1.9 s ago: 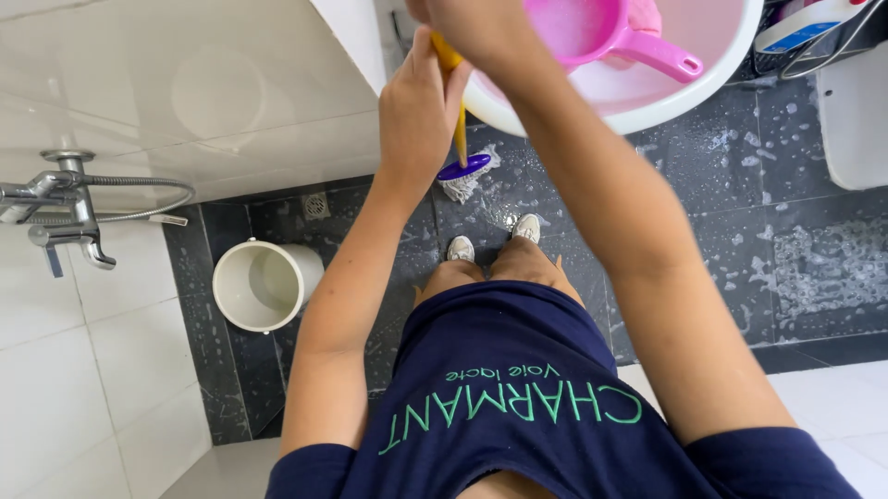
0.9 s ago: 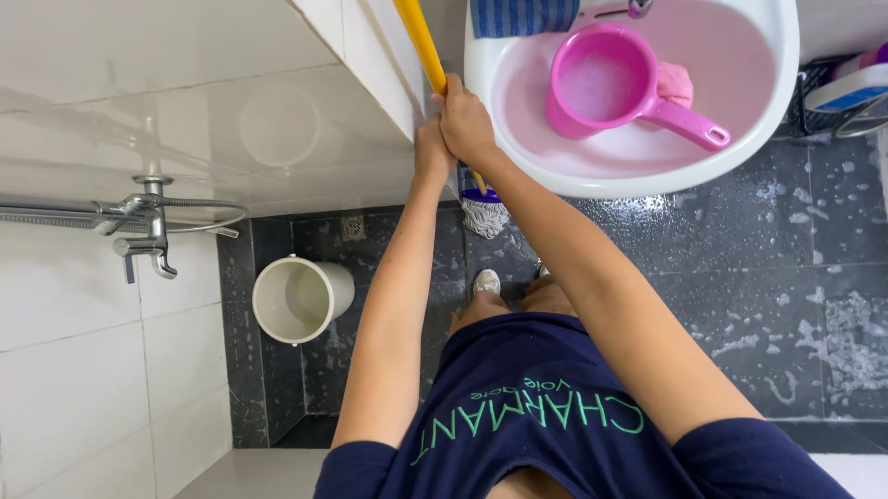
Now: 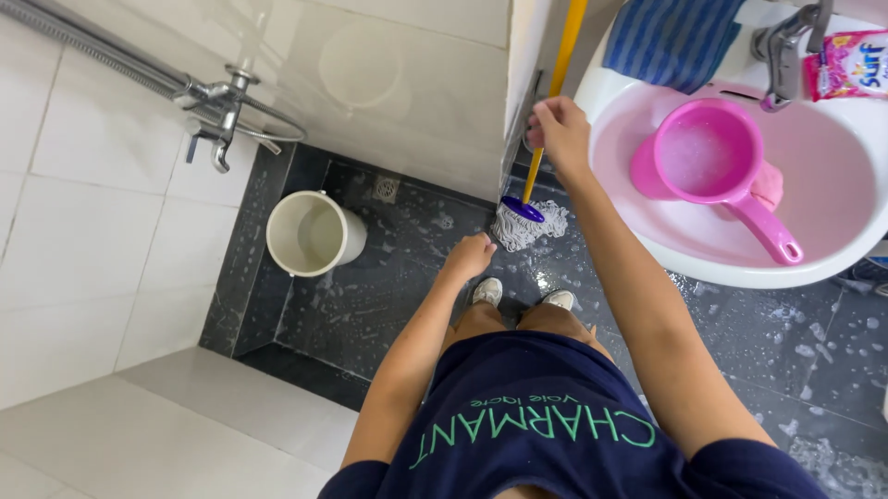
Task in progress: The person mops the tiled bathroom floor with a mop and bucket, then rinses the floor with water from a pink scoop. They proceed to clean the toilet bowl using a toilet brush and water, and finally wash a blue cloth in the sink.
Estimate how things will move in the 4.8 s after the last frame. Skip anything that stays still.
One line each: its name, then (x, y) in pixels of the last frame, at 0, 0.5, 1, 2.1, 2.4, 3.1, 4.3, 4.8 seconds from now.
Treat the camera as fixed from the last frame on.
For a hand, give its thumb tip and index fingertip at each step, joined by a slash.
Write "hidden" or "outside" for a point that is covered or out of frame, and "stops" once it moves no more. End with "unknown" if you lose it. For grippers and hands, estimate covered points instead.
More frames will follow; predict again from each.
yellow-handled string mop: (541, 146) (547, 118) stops
pink plastic water scoop: (710, 159) (710, 159) (679, 166) (415, 218) (415, 186) (470, 253) (294, 388) (384, 287)
left hand: (494, 244)/(486, 247) (479, 283)/(473, 284) (490, 295)/(484, 295) (405, 306)/(409, 306) (405, 311)/(409, 311) (440, 382)/(438, 384) outside outside
right hand: (541, 103)/(538, 108) (753, 169)/(786, 156) (680, 213)/(681, 223) (434, 244)/(436, 253) (435, 226)/(431, 231) (474, 274)/(477, 277) (317, 397)/(314, 387) (391, 302)/(390, 299)

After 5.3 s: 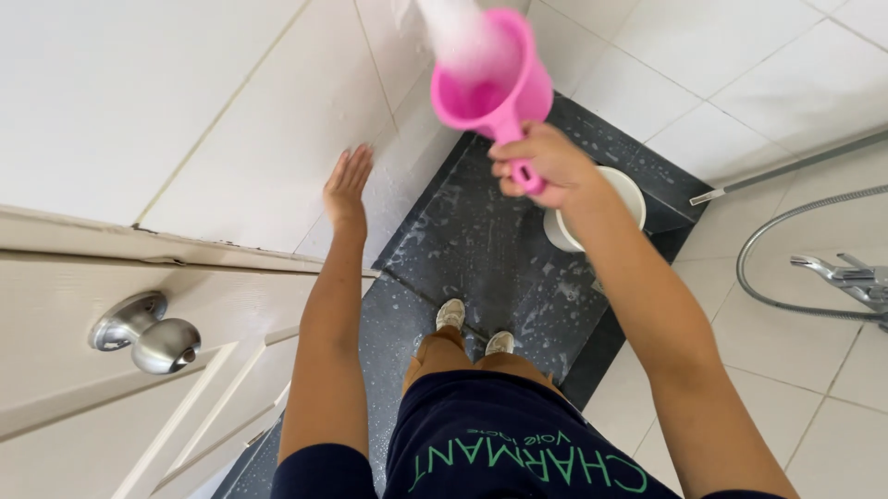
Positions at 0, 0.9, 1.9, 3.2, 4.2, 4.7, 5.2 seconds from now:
pink plastic water scoop: (494, 83) (519, 303) (489, 205) (598, 338) (598, 268) (651, 222) (611, 223)
left hand: (346, 194)/(366, 158) (392, 182)/(401, 151) (413, 112)/(423, 79) (376, 262)/(357, 252) (392, 72)/(347, 73) (550, 140)/(544, 111) (452, 202)/(447, 185)
right hand: (494, 155)/(494, 138) (523, 278)/(525, 281) (507, 194)/(496, 199) (584, 350)/(577, 353) (586, 296)/(585, 296) (631, 255)/(620, 265) (591, 233)/(592, 240)

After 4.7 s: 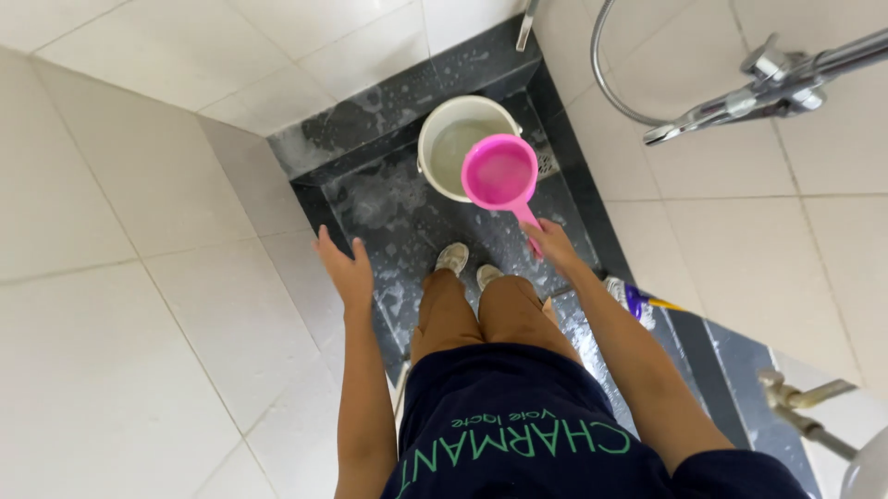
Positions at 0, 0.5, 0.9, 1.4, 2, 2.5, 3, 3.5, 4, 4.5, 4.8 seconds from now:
pink plastic water scoop: (502, 177) (483, 158) (486, 161) (474, 146) (519, 185) (535, 242) (553, 115) outside (558, 241) outside (494, 135)
left hand: (354, 247)/(319, 236) (368, 307)/(349, 300) (374, 296)/(358, 291) (395, 265)/(383, 257) (480, 159)/(470, 151) (510, 221)/(501, 215) (421, 227)/(407, 224) outside outside outside (250, 80)/outside
right hand: (520, 225)/(524, 235) (480, 187)/(487, 186) (479, 191)/(486, 187) (480, 184)/(479, 195) (504, 248)/(506, 251) (537, 306)/(536, 310) (535, 141)/(543, 145) (615, 73)/(603, 97) (538, 233)/(544, 241) (443, 100)/(462, 87) (523, 178)/(517, 185)

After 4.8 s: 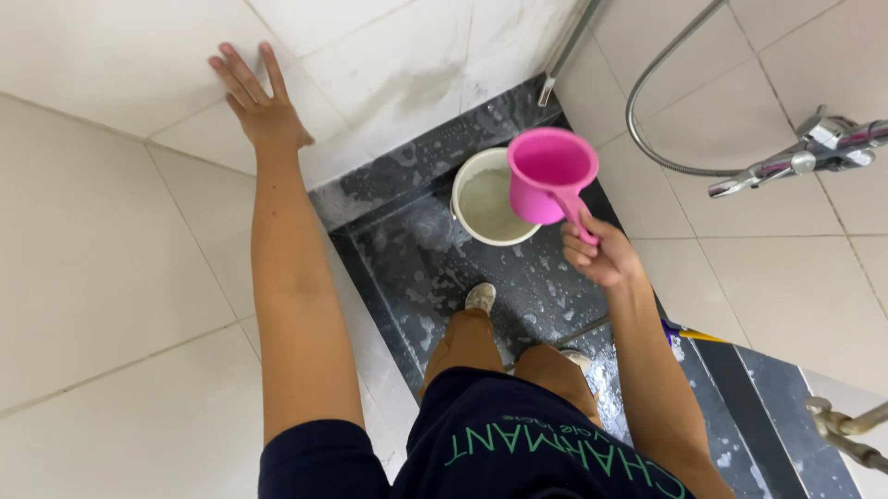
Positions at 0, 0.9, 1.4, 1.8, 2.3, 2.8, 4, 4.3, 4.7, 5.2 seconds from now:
pink plastic water scoop: (552, 175) (404, 192) (664, 340) (757, 478) outside outside outside outside outside outside
left hand: (315, 135)/(256, 45) (299, 302)/(280, 278) (356, 331)/(348, 317) (464, 285)/(458, 268) (678, 421)/(698, 414) outside outside outside outside outside
right hand: (581, 212)/(576, 218) (396, 272)/(405, 256) (619, 389)/(637, 384) (661, 464)/(674, 476) outside outside outside outside outside outside

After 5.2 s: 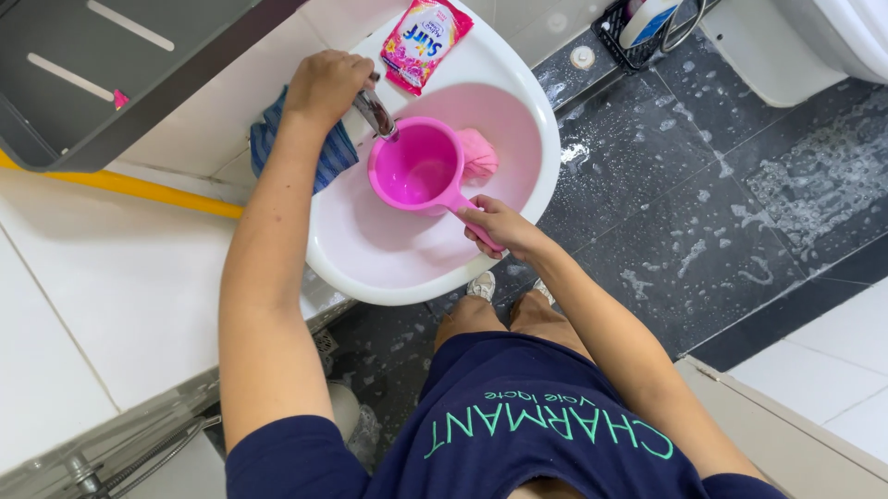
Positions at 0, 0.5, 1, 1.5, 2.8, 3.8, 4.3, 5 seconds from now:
pink plastic water scoop: (419, 169) (423, 180) (428, 178) (432, 168) (430, 186) (417, 196) (404, 203) (427, 185)
left hand: (367, 77)/(360, 75) (372, 65)/(364, 65) (447, 194)/(440, 198) (447, 169)/(456, 179) (453, 220)/(450, 214) (418, 188)/(414, 176) (410, 195)/(411, 175) (429, 206)/(427, 196)
right hand: (460, 207)/(460, 214) (458, 220)/(462, 227) (445, 241)/(449, 238) (437, 241)/(444, 235) (447, 258)/(458, 254) (452, 260)/(459, 257) (448, 255)/(451, 257) (448, 250)/(451, 255)

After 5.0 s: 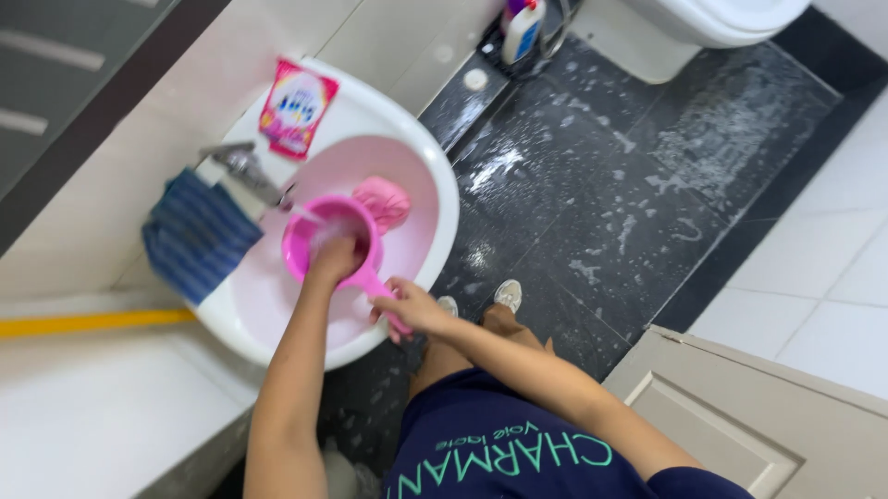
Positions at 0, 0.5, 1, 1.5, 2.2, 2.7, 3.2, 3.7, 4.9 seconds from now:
pink plastic water scoop: (337, 245) (339, 245) (340, 243) (342, 244) (345, 244) (346, 246) (341, 249) (342, 247) (526, 140)
chrome sink faucet lever: (229, 150) (229, 150) (229, 150) (229, 150) (229, 150) (229, 150) (254, 153) (256, 152) (294, 134)
left hand: (359, 258)/(356, 249) (365, 260)/(358, 254) (369, 249)/(363, 237) (373, 245)/(372, 238) (371, 257)/(372, 259) (321, 202)/(316, 202) (282, 163)/(256, 143) (287, 165)/(261, 142) (512, 216)/(490, 209)
right hand: (373, 302)/(380, 304) (377, 292)/(380, 291) (377, 297)/(380, 293) (379, 297)/(381, 293) (380, 295)/(382, 292) (379, 299)/(383, 293) (376, 298)/(382, 293) (378, 297)/(383, 292) (561, 234)/(557, 230)

